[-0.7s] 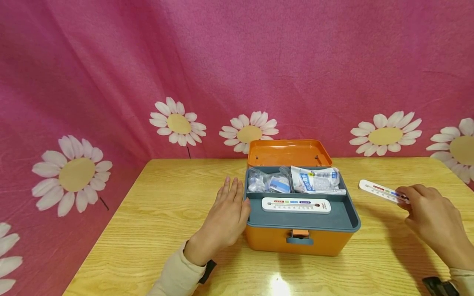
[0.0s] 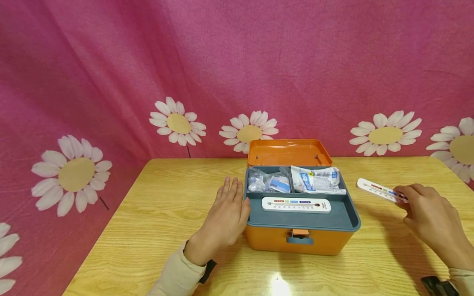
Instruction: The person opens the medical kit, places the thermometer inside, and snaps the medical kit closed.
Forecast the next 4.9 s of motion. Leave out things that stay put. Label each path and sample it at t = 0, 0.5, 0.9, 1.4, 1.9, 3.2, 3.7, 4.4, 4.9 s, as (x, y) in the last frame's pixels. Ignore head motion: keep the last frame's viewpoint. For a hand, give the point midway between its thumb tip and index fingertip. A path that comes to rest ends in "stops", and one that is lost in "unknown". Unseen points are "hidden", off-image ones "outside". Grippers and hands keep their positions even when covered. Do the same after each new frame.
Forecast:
white thermometer: (385, 192) (384, 192) (384, 192) (382, 192) (381, 191) (380, 189) (379, 187) (358, 189) (343, 195)
right hand: (394, 198) (394, 198) (393, 198) (391, 197) (391, 198) (393, 197) (392, 195) (371, 191) (356, 197)

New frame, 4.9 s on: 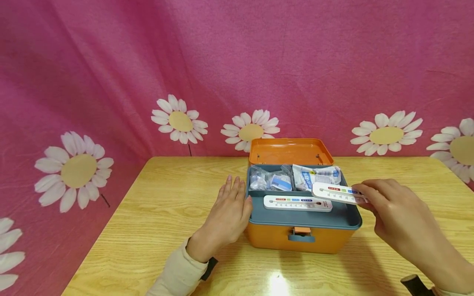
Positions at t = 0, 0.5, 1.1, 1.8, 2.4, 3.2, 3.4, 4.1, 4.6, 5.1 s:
white thermometer: (344, 194) (329, 201) (307, 210) (299, 214) (293, 211) stops
right hand: (357, 196) (345, 201) (324, 208) (313, 209) (304, 210) (304, 212) (305, 216) (306, 216) (306, 215) (310, 212)

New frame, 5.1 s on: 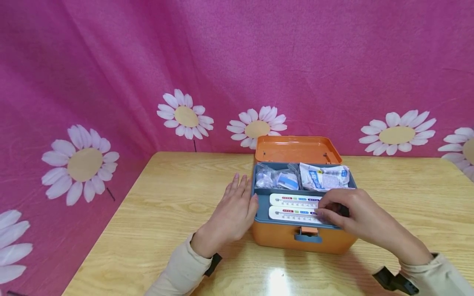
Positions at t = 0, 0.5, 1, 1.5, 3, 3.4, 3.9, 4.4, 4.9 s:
white thermometer: (302, 215) (316, 235) stops
orange medical kit box: (305, 201) (305, 201) (306, 202) (308, 215) (308, 208) (309, 211) (311, 214) (311, 216) (313, 218)
left hand: (257, 187) (256, 170) (265, 158) (267, 164) (257, 139) (258, 139) (254, 143) (255, 152) (254, 160)
right hand: (317, 212) (348, 167) (344, 165) (340, 172) (348, 143) (353, 142) (375, 143) (383, 152) (383, 163)

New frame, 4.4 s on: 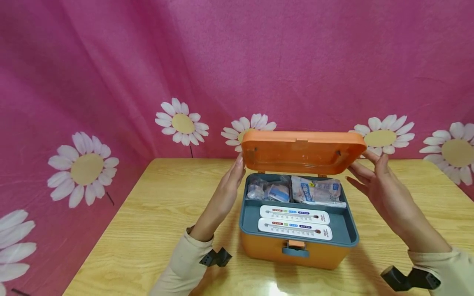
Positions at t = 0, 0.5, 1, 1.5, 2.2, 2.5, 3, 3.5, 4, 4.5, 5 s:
left hand: (246, 154) (245, 161) (244, 169) (249, 180) (258, 199) (259, 200) (298, 249) (306, 245) (308, 243) (299, 227) (304, 217)
right hand: (361, 152) (361, 161) (359, 170) (356, 179) (339, 197) stops

